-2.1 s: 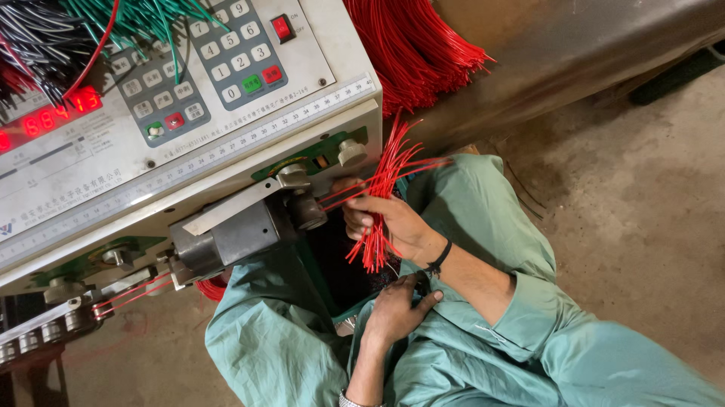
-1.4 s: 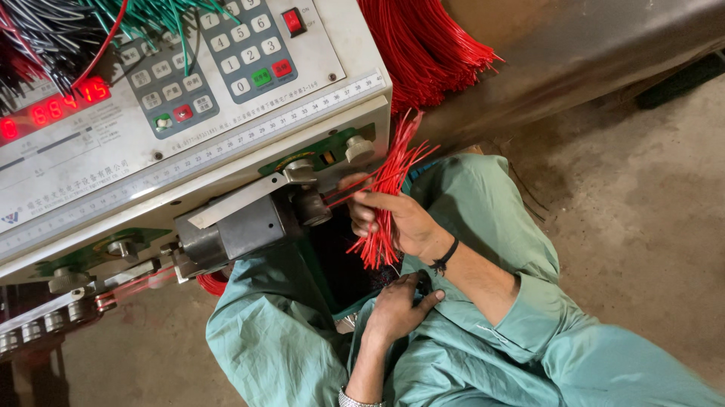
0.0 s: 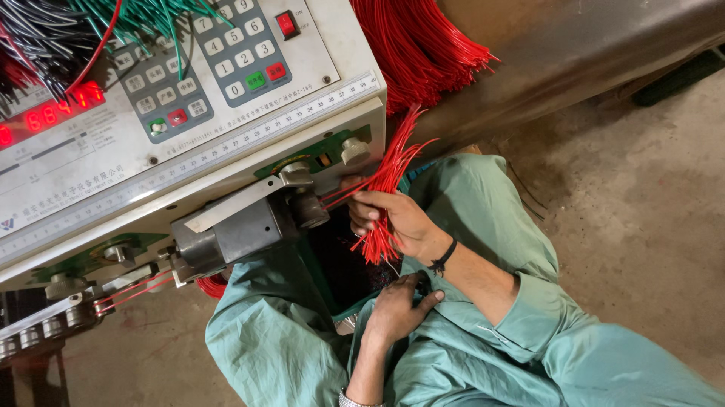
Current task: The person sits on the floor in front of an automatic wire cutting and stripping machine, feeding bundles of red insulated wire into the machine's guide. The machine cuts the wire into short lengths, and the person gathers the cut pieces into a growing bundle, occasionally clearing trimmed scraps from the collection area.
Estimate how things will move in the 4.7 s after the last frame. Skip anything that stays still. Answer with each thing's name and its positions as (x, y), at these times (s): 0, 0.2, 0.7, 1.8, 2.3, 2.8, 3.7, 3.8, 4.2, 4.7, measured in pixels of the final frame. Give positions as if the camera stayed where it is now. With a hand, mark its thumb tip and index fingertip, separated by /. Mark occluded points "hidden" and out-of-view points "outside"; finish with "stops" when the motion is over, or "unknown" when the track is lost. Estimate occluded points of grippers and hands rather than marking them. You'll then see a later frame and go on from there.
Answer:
right hand: (357, 192)/(350, 193) (363, 201)/(349, 196) (360, 198)/(344, 193) (365, 199)/(353, 196) (364, 200)/(351, 197) (362, 201)/(345, 194) (356, 194)/(356, 201) (356, 195)/(355, 197) (354, 192)/(372, 212) (356, 194)/(355, 203)

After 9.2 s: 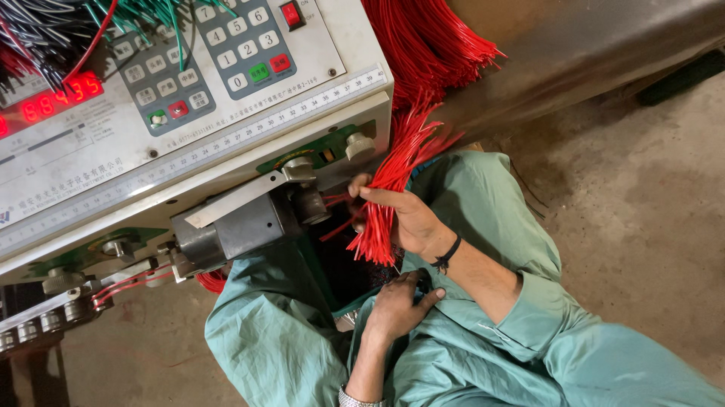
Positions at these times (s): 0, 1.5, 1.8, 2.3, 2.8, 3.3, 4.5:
single red wire piece: hidden (411, 216) (425, 232) stops
right hand: (367, 191)/(359, 190) (366, 197)/(348, 192) (360, 190)/(367, 206) (365, 187)/(354, 190) (364, 190)/(355, 189) (365, 190)/(358, 190) (354, 190)/(359, 202)

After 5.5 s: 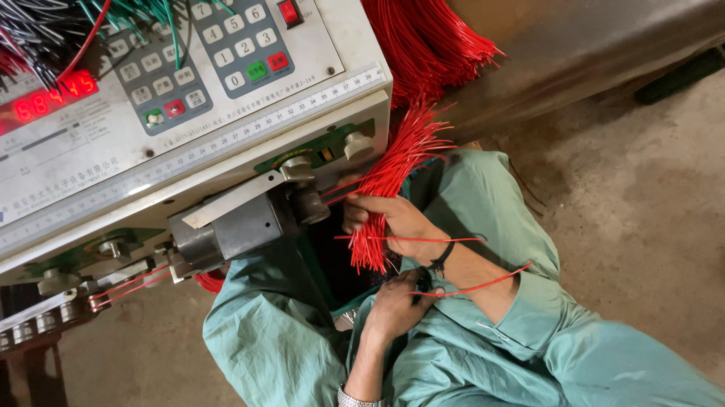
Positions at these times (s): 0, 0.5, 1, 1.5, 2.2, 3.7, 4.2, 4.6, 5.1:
single red wire piece: (473, 289) (471, 299) (442, 346) (432, 326) (380, 401) hidden hidden (459, 376) (508, 360)
left hand: (441, 292)/(420, 276) (442, 292)/(420, 272) (435, 283)/(433, 277) (412, 270)/(409, 263) (352, 380)/(364, 368) outside outside outside outside
right hand: (351, 191)/(345, 195) (353, 192)/(345, 193) (352, 191)/(344, 192) (351, 193)/(340, 188) (353, 201)/(336, 192) (348, 196)/(337, 188) (348, 197)/(329, 183) (350, 187)/(338, 183) (354, 189)/(345, 187)

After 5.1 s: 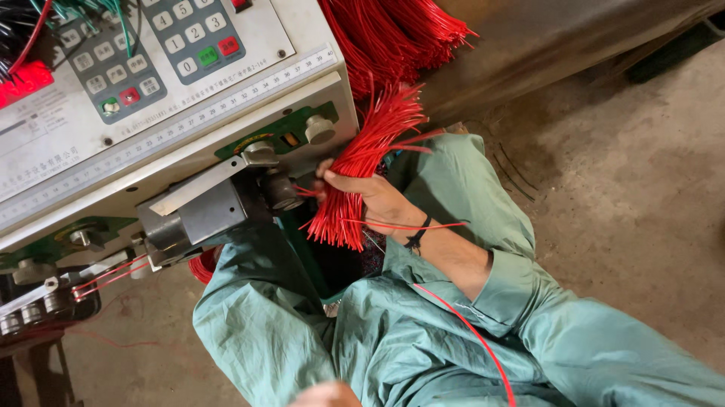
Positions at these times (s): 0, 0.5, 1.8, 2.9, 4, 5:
single red wire piece: (402, 227) (402, 227) (402, 227) (402, 227) (465, 243) (399, 242)
single red wire piece: (478, 336) (501, 369) (440, 384) (325, 161) hidden hidden
left hand: outside/(361, 394) outside/(395, 386) (392, 381)/(415, 375) (296, 214)/(287, 203) (396, 272)/(392, 263) (395, 281)/(398, 264)

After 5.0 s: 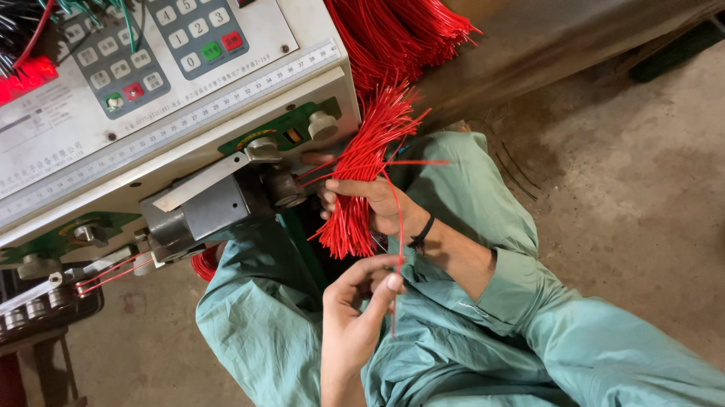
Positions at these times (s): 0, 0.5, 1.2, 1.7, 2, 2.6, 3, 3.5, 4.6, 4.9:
single red wire piece: (401, 240) (444, 239) (437, 256) (468, 259) (472, 264) (446, 228) (433, 223) (529, 327) (369, 173) hidden
left hand: (397, 278)/(400, 261) (431, 312)/(429, 277) (411, 342)/(414, 318) (408, 311)/(407, 301) (419, 319)/(419, 305) (392, 286)/(391, 282) (393, 282)/(393, 277) (460, 345)/(460, 337) (327, 220)/(324, 218) (314, 238)/(317, 231)
right hand: (333, 184)/(318, 173) (334, 173)/(328, 179) (339, 178)/(328, 176) (338, 181)/(326, 176) (333, 175)/(331, 178) (335, 175)/(334, 182) (333, 174)/(335, 184) (330, 175)/(332, 184) (327, 178)/(343, 191) (344, 165)/(337, 174)

